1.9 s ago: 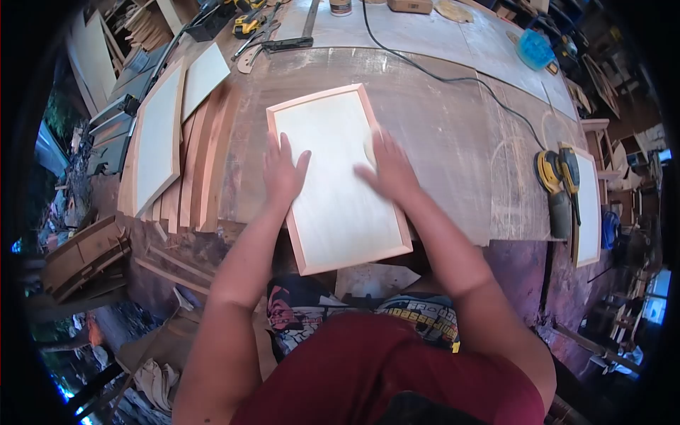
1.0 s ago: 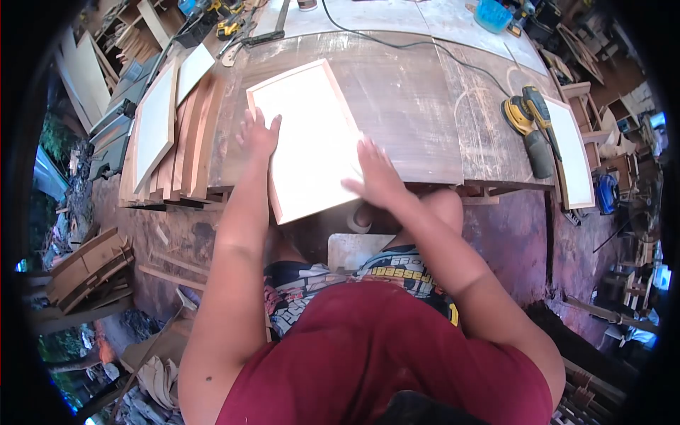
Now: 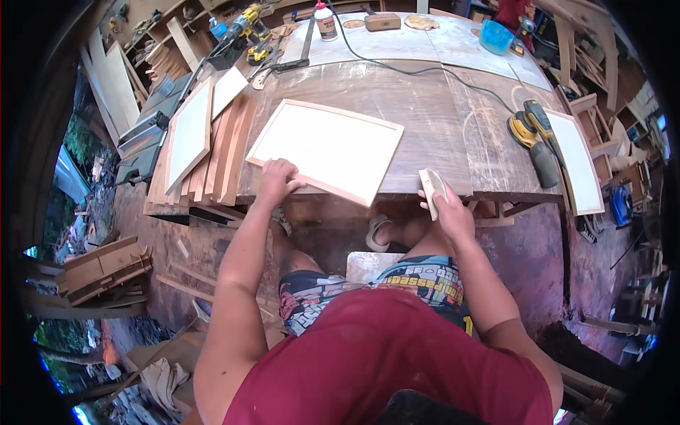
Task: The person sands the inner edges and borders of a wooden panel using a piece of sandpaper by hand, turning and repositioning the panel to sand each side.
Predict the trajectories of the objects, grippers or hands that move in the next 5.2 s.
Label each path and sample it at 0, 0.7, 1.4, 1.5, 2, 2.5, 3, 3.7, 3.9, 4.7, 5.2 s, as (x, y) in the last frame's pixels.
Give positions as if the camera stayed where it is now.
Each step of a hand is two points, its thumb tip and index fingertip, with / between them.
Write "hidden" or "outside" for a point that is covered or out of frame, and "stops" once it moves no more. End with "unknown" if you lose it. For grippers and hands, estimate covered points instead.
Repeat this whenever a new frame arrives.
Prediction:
wood-framed white panel: (328, 147) (373, 131) (378, 132) (376, 131) (371, 131) (364, 137) (367, 135) stops
folded sandpaper disc: (431, 190) (441, 195) (378, 161) (368, 157) (357, 159) (349, 162) (313, 149) (312, 153) (312, 155) (314, 157) (303, 154)
left hand: (305, 181)/(294, 169) (341, 129)/(332, 119) (342, 162)/(334, 161) (329, 145)/(317, 138) (329, 140)/(312, 111) (311, 154)/(290, 131) (306, 153)/(293, 131) (305, 152)/(299, 127) stops
right hand: (435, 191)/(432, 172) (445, 195)/(442, 179) (384, 165)/(379, 147) (374, 161)/(368, 144) (357, 163)/(354, 148) (359, 169)/(345, 156) (319, 155)/(306, 142) (321, 163)/(305, 141) (319, 163)/(303, 141) (322, 165)/(307, 144) (311, 161)/(299, 141)

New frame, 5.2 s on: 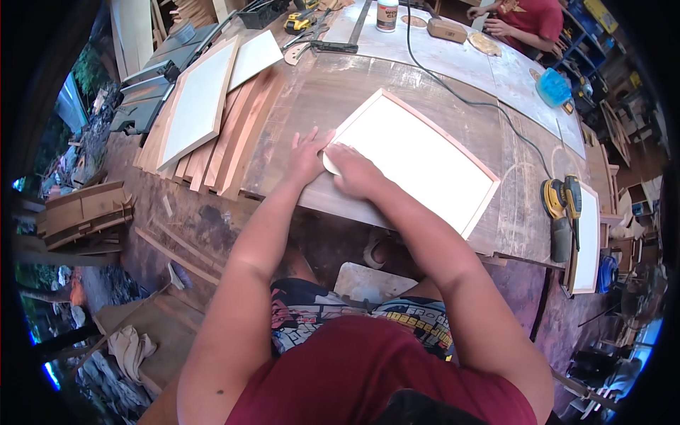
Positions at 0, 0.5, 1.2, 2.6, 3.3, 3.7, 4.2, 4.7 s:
folded sandpaper disc: (331, 164) (337, 167) (368, 184) (356, 175) (349, 171) (378, 193) (401, 208) (411, 216)
right hand: (339, 175)/(330, 147) (344, 181)/(337, 152) (377, 200)/(368, 172) (368, 187)/(355, 164) (358, 184)/(348, 159) (385, 203)/(374, 178) (408, 218)/(395, 192) (416, 225)/(404, 201)

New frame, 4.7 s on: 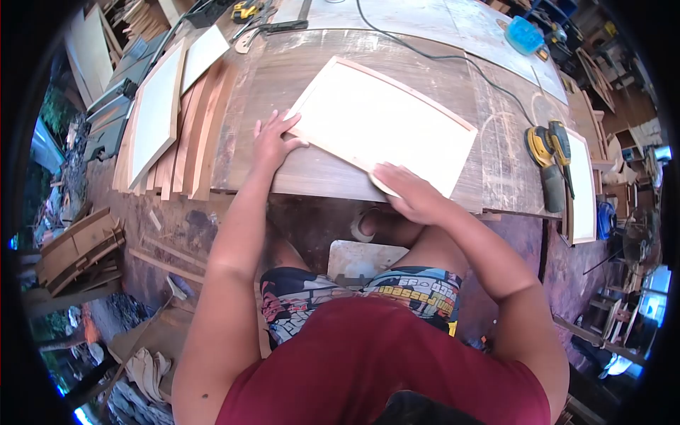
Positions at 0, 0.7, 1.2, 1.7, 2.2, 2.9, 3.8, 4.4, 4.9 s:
folded sandpaper disc: (384, 183) (386, 185) (395, 197) (405, 190) (400, 181) (412, 183) (366, 168) (372, 170) (384, 175)
right hand: (391, 192)/(374, 169) (391, 194)/(376, 168) (408, 208)/(389, 183) (418, 197)/(401, 177) (411, 190)/(401, 174) (426, 191)/(424, 182) (387, 178)/(378, 166) (394, 180)/(388, 168) (403, 187)/(394, 176)

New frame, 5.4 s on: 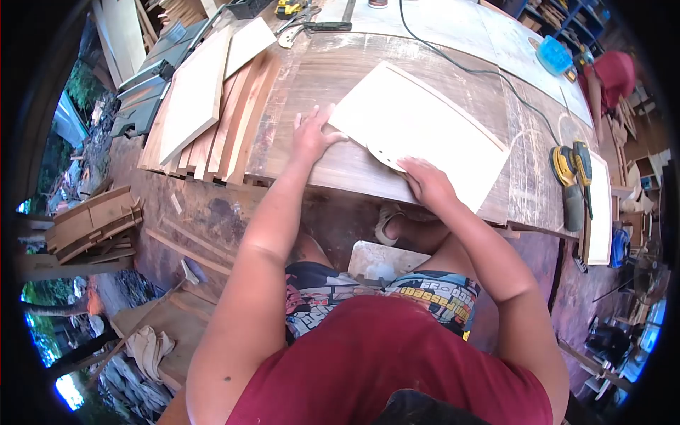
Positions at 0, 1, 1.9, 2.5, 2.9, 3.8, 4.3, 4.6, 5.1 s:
folded sandpaper disc: (387, 157) (370, 148) (442, 204) (385, 159) (336, 125) (324, 117) (478, 184) (484, 185) (461, 196)
left hand: (345, 135)/(329, 101) (347, 138)/(343, 110) unknown
right hand: (404, 167)/(397, 157) (396, 164)/(386, 152) (458, 217)/(452, 204) (407, 175)/(398, 162) (357, 140)/(350, 130) (346, 129)/(340, 121) (483, 193)/(476, 180) (500, 194)/(490, 186) (481, 200)/(472, 194)

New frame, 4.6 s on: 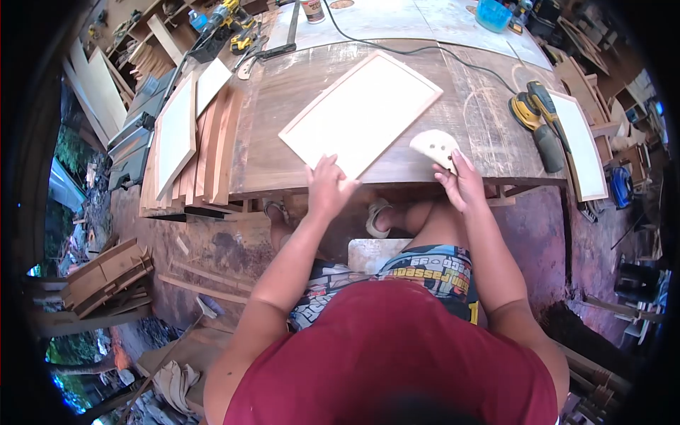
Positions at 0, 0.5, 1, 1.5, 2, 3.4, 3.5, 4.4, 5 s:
folded sandpaper disc: (436, 147) (415, 162) (334, 164) (325, 162) (326, 160) (311, 153) (314, 153) (323, 160) (325, 160)
left hand: (354, 182)/(340, 175) (314, 162)/(297, 140) (318, 164)/(305, 144) (315, 160)/(305, 133) (322, 163)/(307, 131) (317, 162)/(309, 132) stops
right hand: (454, 150)/(443, 146) (434, 160)/(426, 158) (343, 169)/(339, 154) (333, 170)/(317, 152) (330, 161)/(317, 150) (322, 162)/(308, 140) (324, 162)/(310, 141) (322, 165)/(319, 153) (325, 163)/(320, 156)

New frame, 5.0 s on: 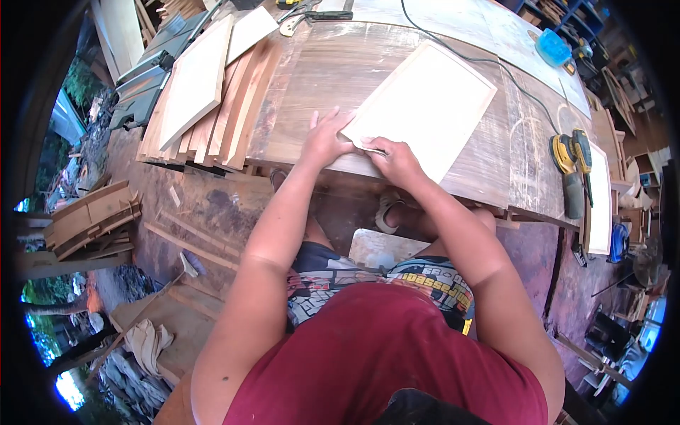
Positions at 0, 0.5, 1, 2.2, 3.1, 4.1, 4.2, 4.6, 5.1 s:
folded sandpaper disc: (369, 148) (368, 148) (361, 143) (353, 139) (356, 139) (390, 159) (372, 147) (391, 160) (374, 147)
right hand: (369, 151)/(365, 142) (371, 152)/(364, 143) (365, 152)/(357, 134) (364, 148)/(358, 136) (367, 148)/(362, 136) (394, 163)/(385, 153) (379, 152)/(372, 143) (394, 162)/(384, 152) (380, 147)/(371, 138)

